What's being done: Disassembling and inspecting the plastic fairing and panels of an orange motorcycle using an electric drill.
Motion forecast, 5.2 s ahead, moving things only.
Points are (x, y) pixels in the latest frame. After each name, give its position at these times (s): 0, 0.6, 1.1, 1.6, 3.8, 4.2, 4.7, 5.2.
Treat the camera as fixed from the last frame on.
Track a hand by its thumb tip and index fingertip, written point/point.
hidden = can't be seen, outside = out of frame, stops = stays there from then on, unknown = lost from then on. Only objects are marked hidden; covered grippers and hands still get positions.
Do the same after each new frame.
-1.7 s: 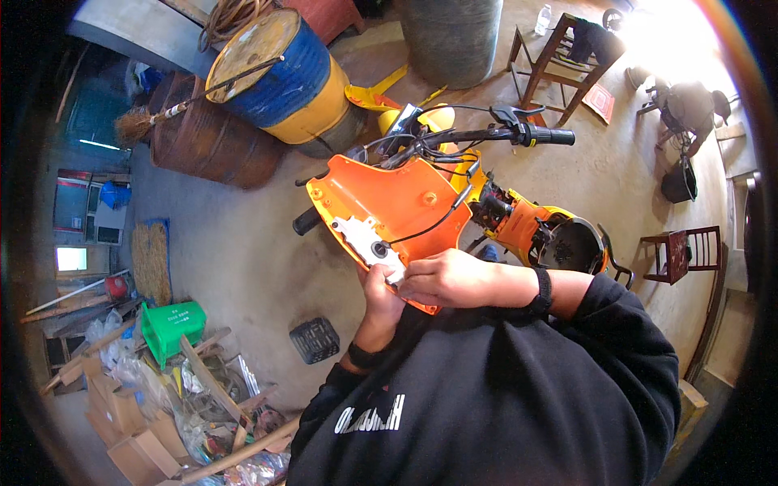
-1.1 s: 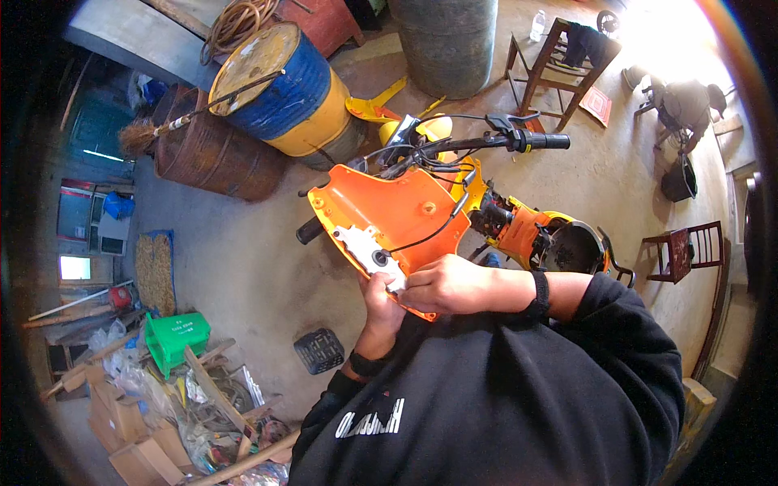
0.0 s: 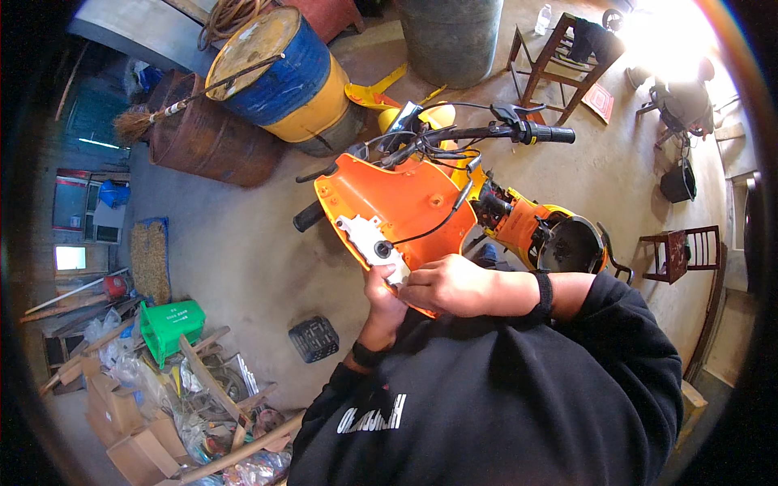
orange fairing panel with white insert: (393, 219) (387, 216) (392, 213) (383, 240) (394, 268) (386, 270) (384, 273) (389, 266)
left hand: (384, 268)/(388, 248) (379, 268)/(386, 249) (387, 269)/(378, 239) (369, 278)/(362, 254) (393, 294)/(369, 281) (384, 297)/(365, 283) (381, 300)/(367, 289) (386, 296)/(373, 283)
right hand: (423, 304)/(409, 295) (422, 302)/(414, 293) (426, 307)/(412, 295) (608, 226)/(607, 225) (552, 264)/(553, 270) (555, 259)/(555, 257) (545, 272)/(546, 276) (553, 271)/(551, 267)

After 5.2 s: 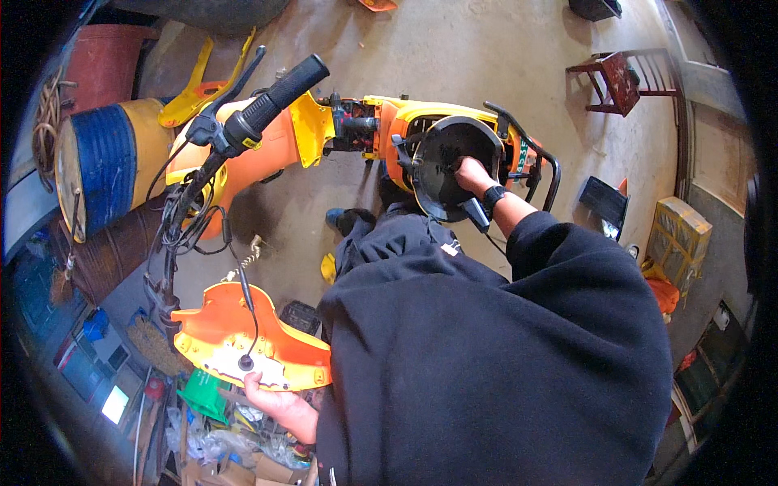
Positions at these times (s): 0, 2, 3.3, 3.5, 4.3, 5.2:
orange fairing panel with white insert: (247, 339) (259, 338) (259, 340) (257, 340) (255, 341) (239, 323)
left hand: (255, 374)/(247, 358) (272, 373)/(260, 355) (270, 376)/(254, 359) (271, 375)/(250, 356) (271, 375)/(250, 356) (260, 365)/(240, 339)
right hand: (459, 172)/(456, 165) (461, 170)/(461, 167) (453, 173)/(457, 171) (456, 173)/(459, 170) (454, 168)/(457, 169) (314, 311)/(306, 298)

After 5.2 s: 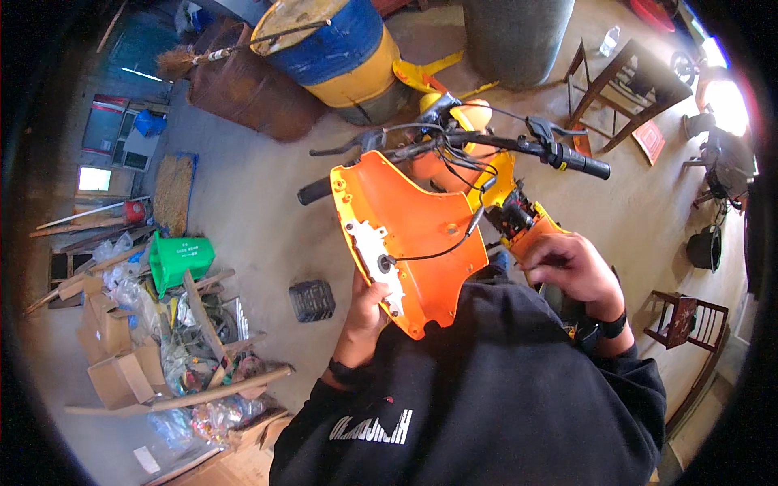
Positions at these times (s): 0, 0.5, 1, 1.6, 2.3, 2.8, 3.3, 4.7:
orange fairing panel with white insert: (407, 241) (381, 207) (371, 202) (373, 213) (375, 210) stops
left hand: (384, 285)/(382, 252) (378, 271)/(366, 218) (339, 244)/(351, 199) (359, 237)/(346, 186) (360, 239)/(345, 189) (369, 232)/(351, 189) (369, 233)/(354, 194) (363, 241)/(351, 193)
right hand: (529, 276)/(528, 264) (389, 256)/(373, 236) (372, 250)/(369, 241) (373, 246)/(368, 229) (367, 231)/(363, 217) (378, 241)/(372, 226) (374, 246)/(365, 229) (377, 241)/(373, 225)

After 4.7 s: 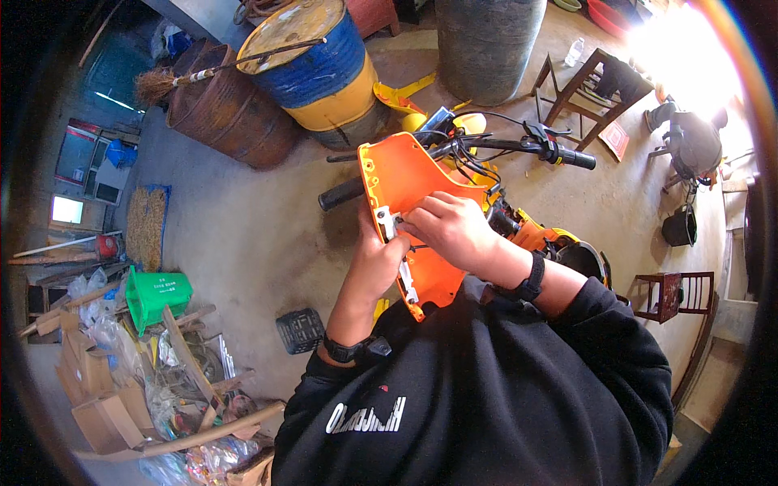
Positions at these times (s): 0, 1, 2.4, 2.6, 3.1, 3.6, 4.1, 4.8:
orange fairing panel with white insert: (411, 200) (411, 206) (416, 215) (417, 215) (415, 213) stops
left hand: (400, 237)/(383, 191) (402, 241)/(384, 198) (404, 253)/(391, 211) (403, 254)/(392, 212) (401, 247)/(391, 206) (400, 247)/(385, 207) (400, 247)/(393, 205) (402, 242)/(390, 202)
right hand: (415, 236)/(410, 219) (416, 239)/(408, 220) (420, 253)/(409, 231) (417, 251)/(411, 233) stops

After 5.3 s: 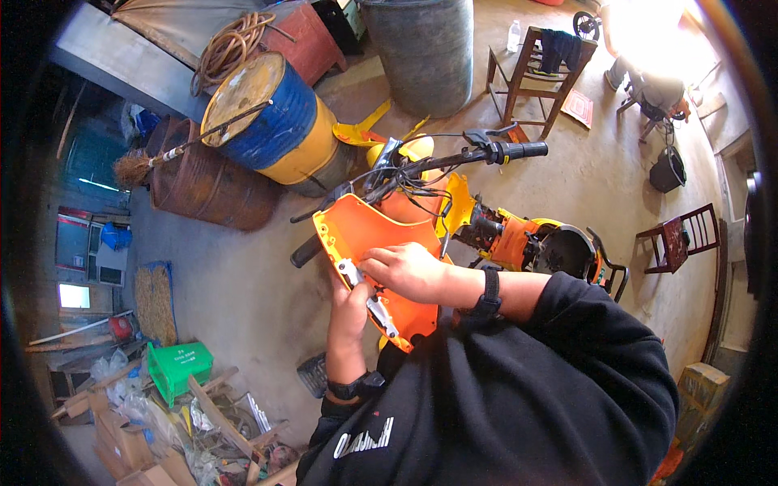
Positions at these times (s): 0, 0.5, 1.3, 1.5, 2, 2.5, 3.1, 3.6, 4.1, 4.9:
orange fairing panel with white insert: (377, 247) (371, 248) (353, 248) (371, 236) (467, 250) (459, 255) (446, 218) (421, 222) (421, 222) hidden
left hand: (366, 283)/(350, 251) (365, 283)/(354, 249) (346, 279)/(325, 251) (371, 267)/(360, 244) (405, 297)/(416, 291) (391, 329)/(389, 325) (423, 422)/(426, 421) (446, 405)/(448, 404) (435, 416)/(435, 413) (458, 411)/(459, 412)
right hand: (378, 282)/(370, 268) (381, 276)/(368, 260) (394, 314)/(383, 281) (413, 314)/(384, 270) (507, 279)/(477, 271) (474, 266)/(466, 268) (454, 242)/(450, 239) (494, 264)/(490, 262) (501, 253)/(504, 252) (497, 235)/(499, 230)

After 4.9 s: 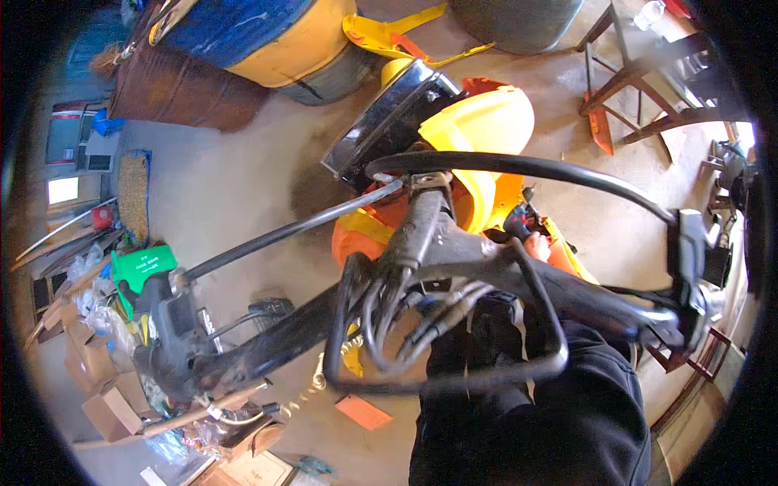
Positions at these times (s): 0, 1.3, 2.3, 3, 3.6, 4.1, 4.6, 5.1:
cordless electric drill: (521, 222) outside outside outside outside outside (381, 477) (443, 447)
left hand: (392, 438)/(394, 435) outside outside outside outside outside (484, 463)/(489, 452) (492, 399)/(493, 394)

